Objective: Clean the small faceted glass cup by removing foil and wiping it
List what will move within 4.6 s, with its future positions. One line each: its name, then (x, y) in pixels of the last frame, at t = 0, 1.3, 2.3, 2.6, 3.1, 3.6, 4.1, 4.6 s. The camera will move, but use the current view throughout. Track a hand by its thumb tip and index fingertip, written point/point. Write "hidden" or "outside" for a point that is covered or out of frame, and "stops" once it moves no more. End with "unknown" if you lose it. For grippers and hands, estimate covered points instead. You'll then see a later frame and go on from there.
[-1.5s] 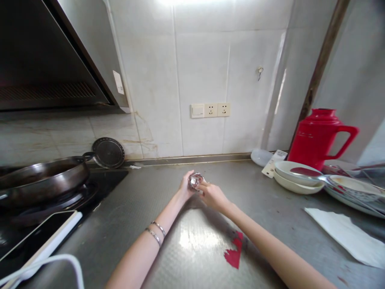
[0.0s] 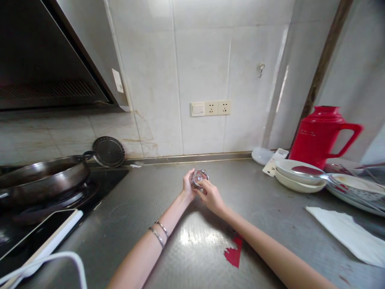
small folded white wipe: (199, 181) (191, 177) (200, 180) (199, 183) (199, 180) (195, 181) (198, 179) (204, 180)
left hand: (193, 169)/(201, 173) (190, 168)/(196, 169) (196, 173)/(204, 186) (197, 173)/(205, 186) (190, 171)/(197, 175) (186, 173)/(193, 174) (187, 173)/(193, 172) (193, 171)/(199, 170)
right hand: (197, 189)/(194, 186) (202, 193)/(190, 185) (208, 186)/(195, 185) (210, 186)/(196, 183) (211, 187)/(197, 181) (205, 189)/(193, 182) (202, 187)/(193, 180) (202, 187)/(198, 185)

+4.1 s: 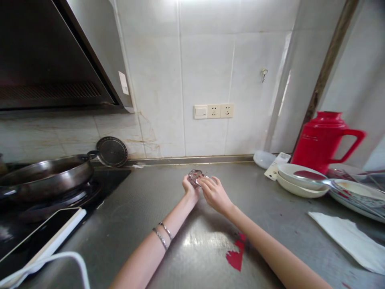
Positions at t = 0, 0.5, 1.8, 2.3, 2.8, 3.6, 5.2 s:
left hand: (189, 175)/(195, 174) (195, 173)/(201, 172) (188, 172)/(194, 174) (191, 172)/(198, 173) (194, 169)/(204, 180) (189, 172)/(196, 175) (192, 173)/(196, 177)

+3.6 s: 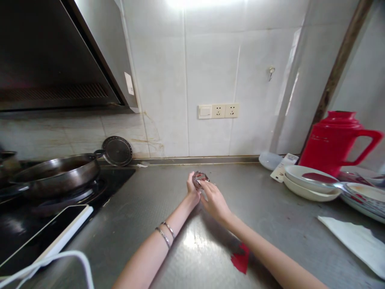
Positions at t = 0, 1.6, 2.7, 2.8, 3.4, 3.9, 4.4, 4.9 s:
small faceted glass cup: (200, 180) (202, 180) (198, 180) (197, 180) (201, 181) (197, 177) (200, 178) (208, 176)
small folded white wipe: (201, 184) (201, 184) (204, 180) (200, 179) (206, 179) (211, 181) (212, 184) (221, 178)
right hand: (203, 192)/(197, 183) (205, 193)/(197, 183) (206, 191)/(199, 182) (205, 194)/(197, 179) (209, 182)/(206, 180) (212, 177)/(209, 177) (212, 177)/(204, 183) (220, 173)/(214, 175)

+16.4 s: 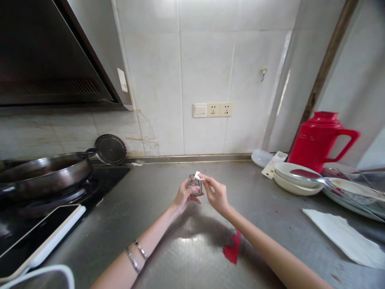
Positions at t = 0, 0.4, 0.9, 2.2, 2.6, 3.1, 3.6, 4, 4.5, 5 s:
left hand: (199, 188)/(199, 181) (203, 188)/(198, 180) (204, 185)/(199, 179) (203, 198)/(195, 179) (204, 197)/(196, 179) (205, 195)/(197, 178) stops
right hand: (204, 182)/(199, 177) (204, 177)/(199, 176) (204, 177)/(199, 177) (200, 189)/(192, 185) (202, 191)/(193, 186) (202, 189)/(194, 185) (202, 188)/(194, 184) (204, 186)/(195, 181) (203, 189)/(194, 184) (203, 190)/(193, 184)

